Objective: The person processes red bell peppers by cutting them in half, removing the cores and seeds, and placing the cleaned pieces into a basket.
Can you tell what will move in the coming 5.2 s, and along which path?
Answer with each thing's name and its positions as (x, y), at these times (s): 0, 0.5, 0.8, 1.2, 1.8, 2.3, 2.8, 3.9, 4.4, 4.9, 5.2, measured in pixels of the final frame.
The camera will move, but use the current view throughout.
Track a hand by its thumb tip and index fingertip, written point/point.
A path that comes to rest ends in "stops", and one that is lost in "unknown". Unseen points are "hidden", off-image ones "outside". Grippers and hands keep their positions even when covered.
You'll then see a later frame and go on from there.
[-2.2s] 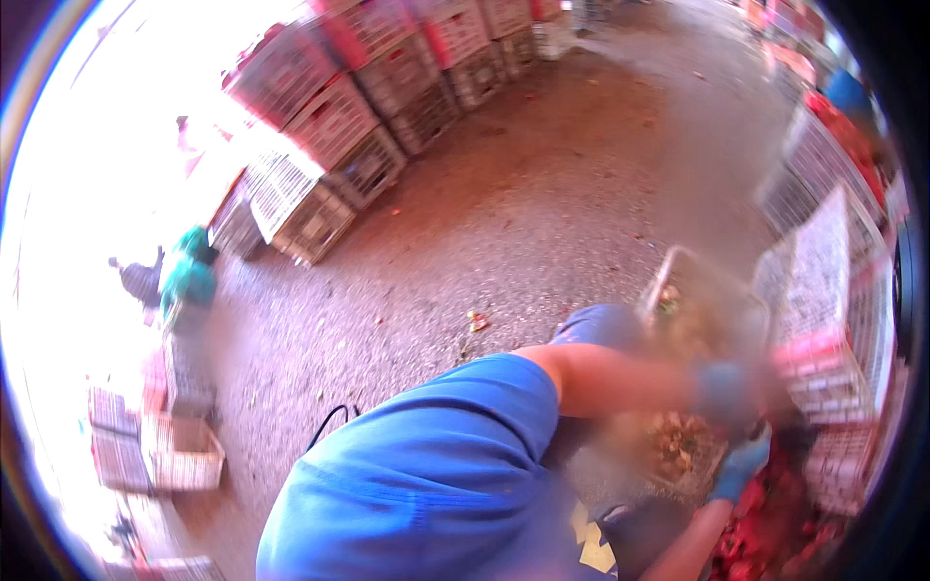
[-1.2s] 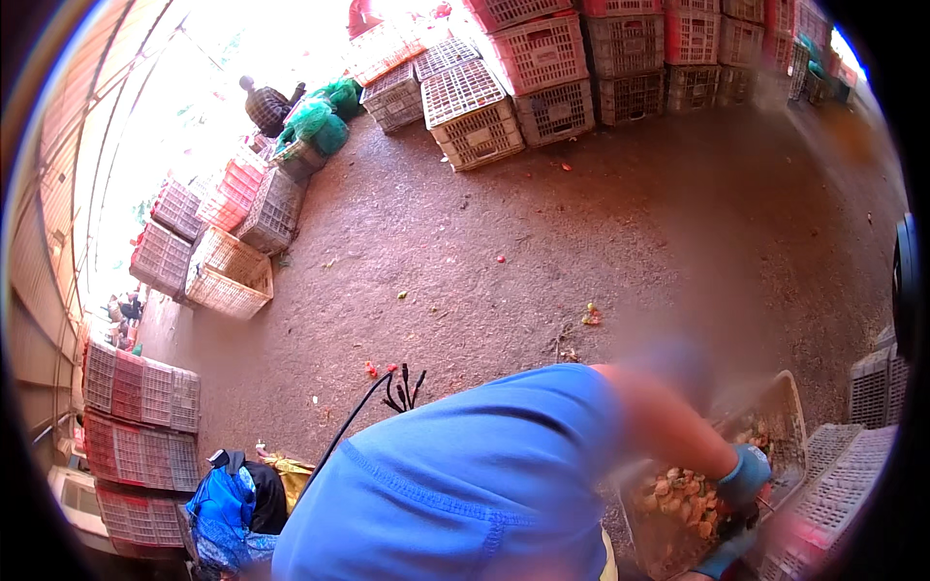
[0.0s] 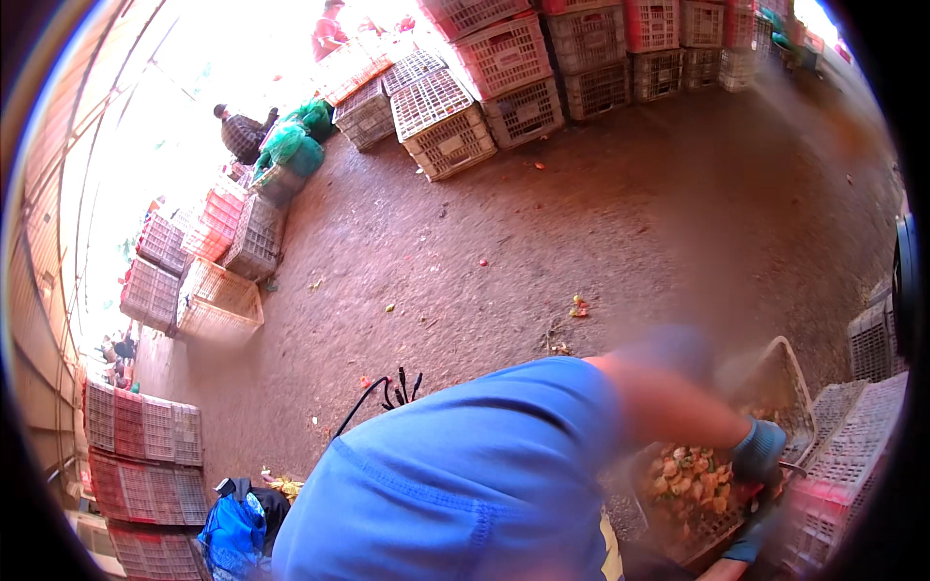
curved knife: (790, 466) (796, 464) (796, 467) (799, 441) (789, 477) (791, 471) (808, 447) (800, 460) (790, 465) (800, 467) (806, 414)
orange-red bell pepper: (753, 491) (755, 492) (757, 498) (762, 484) (765, 506) (767, 516) (784, 499) (782, 510) (742, 500) hidden hidden
white pepper core: hidden hidden hidden hidden hidden (774, 556) (753, 574) hidden hidden hidden hidden
left hand: (764, 489)/(757, 484) (757, 490)/(762, 481) (751, 492)/(761, 482) (781, 470)/(773, 466) (772, 506)/(758, 495) (781, 502)/(763, 499) (795, 478)/(771, 481) (788, 489)/(767, 491) (784, 487)/(783, 474) (788, 483)/(785, 477) (789, 449)/(789, 439)
right hand: (770, 494)/(772, 485) (771, 505)/(777, 494) (763, 519)/(770, 504) (771, 523)/(780, 498) (771, 521)/(781, 519) (780, 554)/(786, 545) (762, 579)/(779, 561) (771, 541)/(784, 516) (742, 520)/(745, 509) unknown

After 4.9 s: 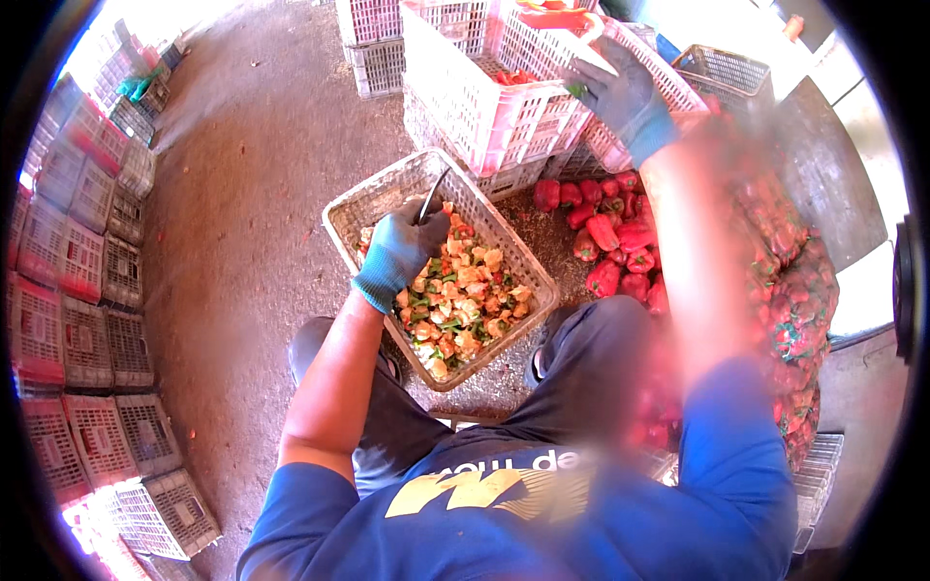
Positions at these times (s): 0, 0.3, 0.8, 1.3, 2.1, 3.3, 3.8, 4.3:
curved knife: (432, 196) (369, 206) (388, 204) (409, 200) (408, 200) (553, 199) (496, 184) (521, 209)
red bell pepper: hidden hidden (636, 399) (636, 399) (633, 398) (590, 217) (531, 220) (548, 210)
left hand: (446, 211)/(444, 211) (404, 225)/(402, 217) (403, 244)/(398, 238) (418, 241)/(405, 236) (415, 230)/(402, 231) (573, 233)/(561, 203) (519, 218)/(511, 211) (521, 221)/(513, 242)
right hand: (616, 52)/(592, 47) (634, 232)/(620, 227) (576, 407)/(575, 417) (625, 395)/(635, 401) (621, 393)/(645, 396) (599, 236)/(593, 195) (543, 233)/(543, 181) (537, 222)/(556, 181)

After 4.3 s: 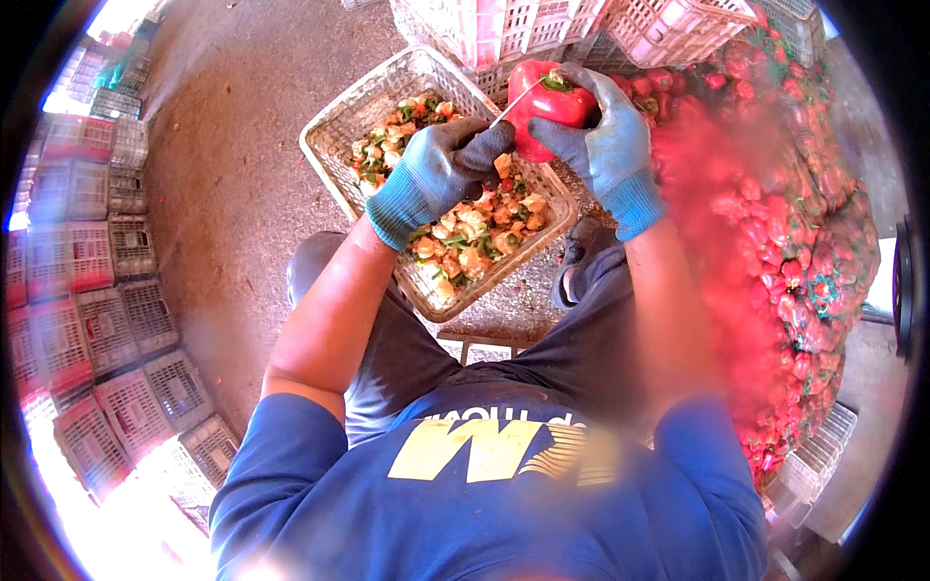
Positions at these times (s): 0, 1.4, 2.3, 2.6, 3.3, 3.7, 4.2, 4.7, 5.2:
curved knife: (509, 109) (514, 126) (507, 136) (513, 134) (521, 140) (516, 138) (521, 153) (509, 145) (478, 119)
red bell pepper: (548, 109) (561, 95) (553, 108) (555, 112) (566, 114) (559, 115) (573, 120) (559, 113) (554, 130)
left hand: (505, 126)/(504, 152) (526, 143)/(527, 156) (523, 154)/(510, 156) (520, 154)/(508, 149) (519, 156)/(505, 153) (516, 160)/(511, 152) (519, 172)/(506, 173) (511, 171)/(504, 165) (515, 164)/(499, 103)
right hand: (533, 125)/(559, 72) (596, 85)/(579, 82) (580, 90)/(563, 99) (582, 95)/(565, 104) (592, 99)/(578, 108) (588, 100)/(572, 114) (599, 106)/(586, 114) (595, 98)/(565, 108) (584, 110)/(565, 125)

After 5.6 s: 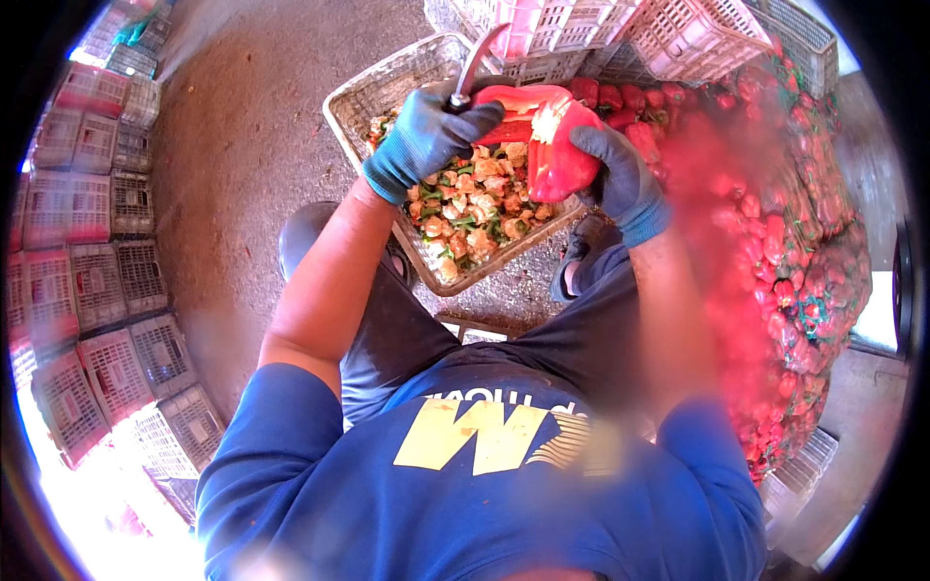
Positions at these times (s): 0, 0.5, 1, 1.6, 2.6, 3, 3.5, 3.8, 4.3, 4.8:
curved knife: (471, 70) (441, 57) (460, 91) outside (490, 87) (489, 81) (468, 80) (439, 49) (450, 80) outside
red bell pepper: (543, 137) (554, 161) (621, 120) (611, 102) (528, 107) (525, 112) (514, 117) (504, 105) (474, 136) hidden
pepper core with green stem: hidden hidden hidden hidden hidden hidden hidden hidden (565, 172) (575, 123)
left hand: (501, 110)/(507, 93) (464, 85)/(487, 108) (478, 115)/(480, 125) outside (506, 109)/(498, 90) (519, 111)/(506, 98) (494, 105)/(487, 88) (480, 84)/(472, 82) (470, 117)/(458, 114) (538, 29)/(531, 22)
right hand: (583, 131)/(561, 134) (625, 165)/(572, 133) (648, 115)/(622, 86) (636, 128)/(631, 75) (516, 124)/(537, 83) (530, 115)/(554, 94) (527, 123)/(560, 93) (531, 117)/(549, 91) (568, 199)/(566, 153) (576, 137)/(567, 90)

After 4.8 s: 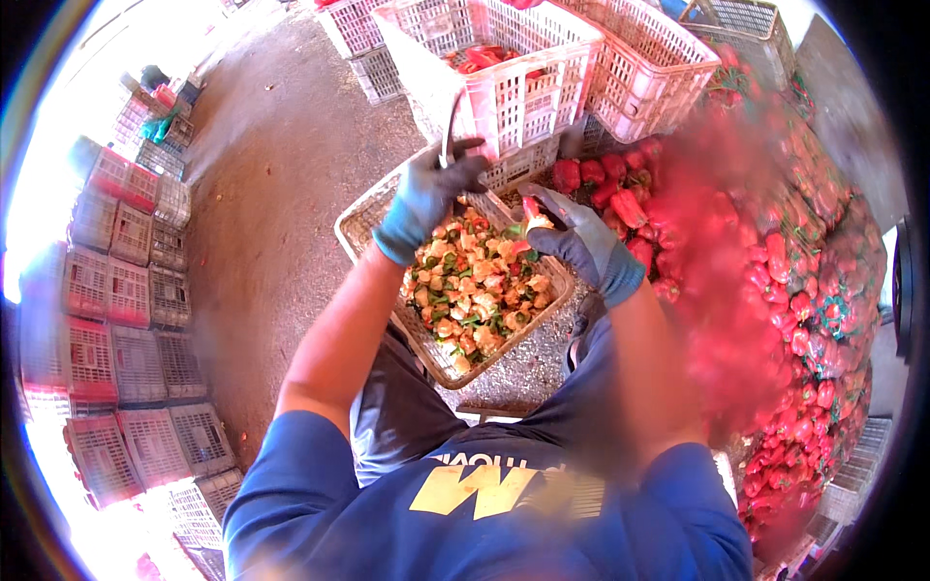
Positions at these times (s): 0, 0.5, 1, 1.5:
curved knife: (449, 128) (465, 172) (467, 195) (454, 178)
pepper core with green stem: (532, 224) (508, 218) stops
left hand: (479, 151)/(480, 140) (493, 197)/(499, 199) (489, 210)/(490, 207) (486, 201)/(496, 210)
right hand: (532, 236)/(522, 194) (520, 205)/(520, 198) (487, 237)/(489, 212) (503, 231)/(503, 214)

